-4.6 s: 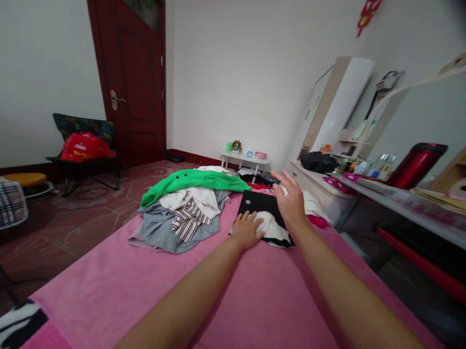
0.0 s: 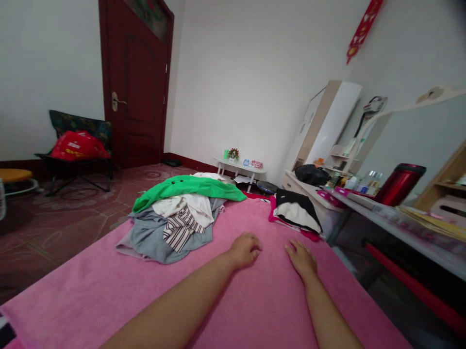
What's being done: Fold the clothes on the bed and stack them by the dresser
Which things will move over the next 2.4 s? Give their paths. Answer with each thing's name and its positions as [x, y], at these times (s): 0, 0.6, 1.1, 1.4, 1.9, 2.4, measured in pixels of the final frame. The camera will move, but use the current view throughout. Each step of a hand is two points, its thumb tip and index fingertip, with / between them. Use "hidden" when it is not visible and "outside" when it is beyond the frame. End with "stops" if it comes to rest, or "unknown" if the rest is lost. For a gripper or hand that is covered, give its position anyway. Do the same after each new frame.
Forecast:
green shirt: [186, 187] [186, 187] [186, 187] [187, 186] [189, 187] [249, 250]
left hand: [258, 253]/[262, 251] [258, 253]/[262, 251] [220, 202]/[219, 191] [192, 198]/[188, 193] [193, 198]/[192, 196] [281, 284]/[284, 275]
right hand: [288, 246]/[291, 241] [291, 247]/[288, 244] [291, 246]/[288, 244] [291, 246]/[288, 244] [291, 246]/[288, 244] [275, 235]/[271, 232]

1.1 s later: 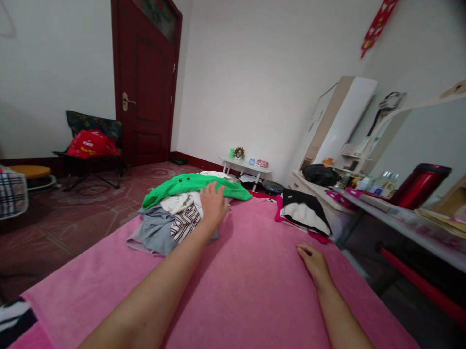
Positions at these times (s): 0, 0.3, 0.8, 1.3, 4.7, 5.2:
green shirt: [191, 184] [194, 184] [196, 185] [256, 250] [237, 228] [251, 229]
left hand: [226, 201]/[226, 190] [198, 196]/[195, 191] [199, 196]/[199, 194] [289, 286]/[292, 277] [230, 187]/[228, 188] unknown
right hand: [299, 247]/[296, 245] [299, 248]/[296, 245] [298, 248]/[296, 245] [283, 235]/[278, 233] [249, 239]/[251, 244] unknown

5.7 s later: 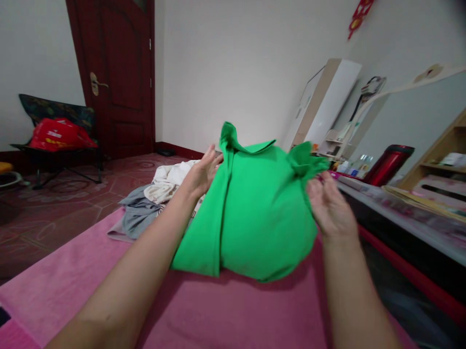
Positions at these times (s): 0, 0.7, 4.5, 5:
green shirt: [251, 213] [245, 216] [247, 266] [247, 266]
left hand: [215, 164]/[215, 160] [227, 244]/[234, 226] [242, 276]/[248, 270] [252, 237]/[250, 223]
right hand: [307, 189]/[310, 182] [251, 237]/[259, 238] [271, 256]/[266, 235] [276, 216]/[286, 210]

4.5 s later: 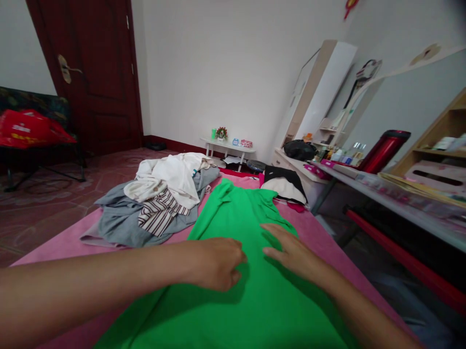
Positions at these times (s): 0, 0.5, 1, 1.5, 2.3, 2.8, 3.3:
green shirt: [240, 271] [240, 271] [238, 247] [232, 244] [228, 259] stops
left hand: [235, 276]/[242, 267] [247, 230]/[244, 215] [222, 194]/[217, 181] [227, 189]/[228, 181] [234, 189]/[230, 180] [228, 209]/[226, 197] [205, 235]/[210, 221]
right hand: [267, 249]/[262, 228] [271, 206]/[281, 200] [255, 202]/[249, 194] unknown

